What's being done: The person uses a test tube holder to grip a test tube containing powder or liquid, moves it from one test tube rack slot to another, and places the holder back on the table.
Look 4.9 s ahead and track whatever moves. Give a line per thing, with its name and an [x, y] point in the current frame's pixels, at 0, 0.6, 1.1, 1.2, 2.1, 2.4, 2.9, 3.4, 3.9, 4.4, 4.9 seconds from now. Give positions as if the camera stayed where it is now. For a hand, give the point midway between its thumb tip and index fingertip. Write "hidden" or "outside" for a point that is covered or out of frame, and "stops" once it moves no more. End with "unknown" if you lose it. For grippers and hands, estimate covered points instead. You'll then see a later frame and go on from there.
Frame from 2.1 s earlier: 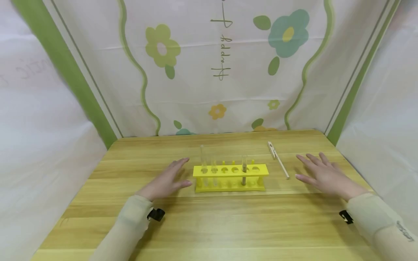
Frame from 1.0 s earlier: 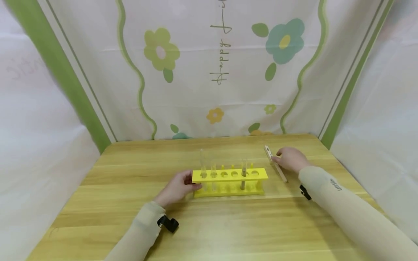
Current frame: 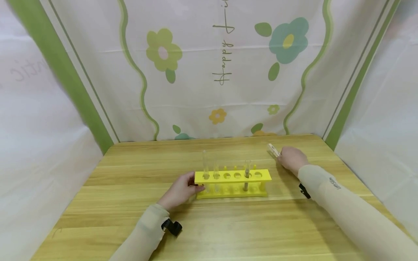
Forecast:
wooden test tube holder: [278, 155] [285, 160] [295, 172] [295, 174] [290, 174] [284, 167] [274, 157] [266, 156] [262, 158] [262, 159] [261, 163]
right hand: [283, 159] [288, 162] [300, 180] [300, 182] [295, 178] [290, 171] [280, 161] [269, 159] [266, 160] [265, 162] [265, 166]

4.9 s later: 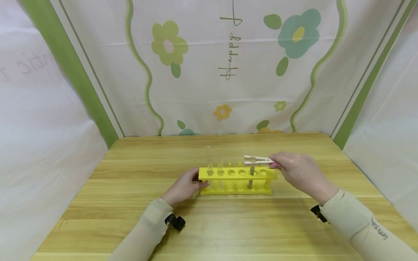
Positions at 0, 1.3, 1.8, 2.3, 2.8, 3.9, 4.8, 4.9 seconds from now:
wooden test tube holder: [267, 161] [266, 171] [266, 171] [265, 172] [265, 172] [269, 164] [271, 151] [270, 150]
glass test tube with dark powder: [252, 172] [252, 172] [253, 171] [253, 171] [253, 171] [255, 164] [256, 152] [256, 151]
right hand: [270, 164] [269, 174] [269, 175] [268, 175] [269, 175] [273, 168] [275, 154] [274, 154]

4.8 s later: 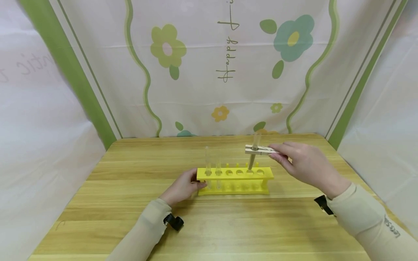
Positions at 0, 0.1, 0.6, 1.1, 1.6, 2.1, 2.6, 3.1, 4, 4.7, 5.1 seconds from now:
wooden test tube holder: [267, 151] [266, 150] [263, 149] [261, 147] [259, 148] [257, 148] [254, 149] [254, 152] [253, 156] [253, 162] [252, 165]
glass test tube with dark powder: [253, 152] [253, 150] [251, 148] [248, 148] [246, 147] [244, 148] [242, 150] [241, 152] [241, 157] [241, 163] [241, 165]
right hand: [271, 154] [271, 153] [268, 152] [265, 151] [264, 150] [261, 151] [259, 153] [257, 156] [257, 159] [257, 166] [256, 169]

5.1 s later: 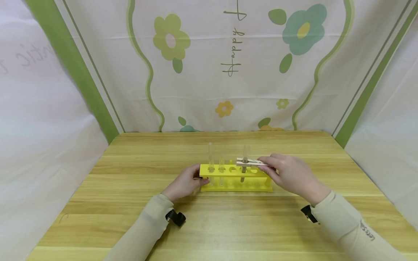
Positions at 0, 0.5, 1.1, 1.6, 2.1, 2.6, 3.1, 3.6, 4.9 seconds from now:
right hand: [261, 167] [260, 169] [259, 171] [259, 174] [260, 175] [258, 175] [258, 176] [259, 174] [264, 166]

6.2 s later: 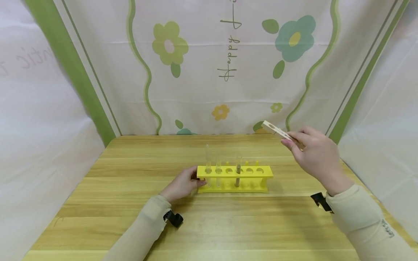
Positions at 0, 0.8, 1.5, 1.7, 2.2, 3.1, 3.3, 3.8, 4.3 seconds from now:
wooden test tube holder: [284, 135] [301, 141] [304, 154] [303, 155] [297, 155] stops
right hand: [286, 140] [301, 144] [306, 160] [305, 163] [302, 163] [297, 161] stops

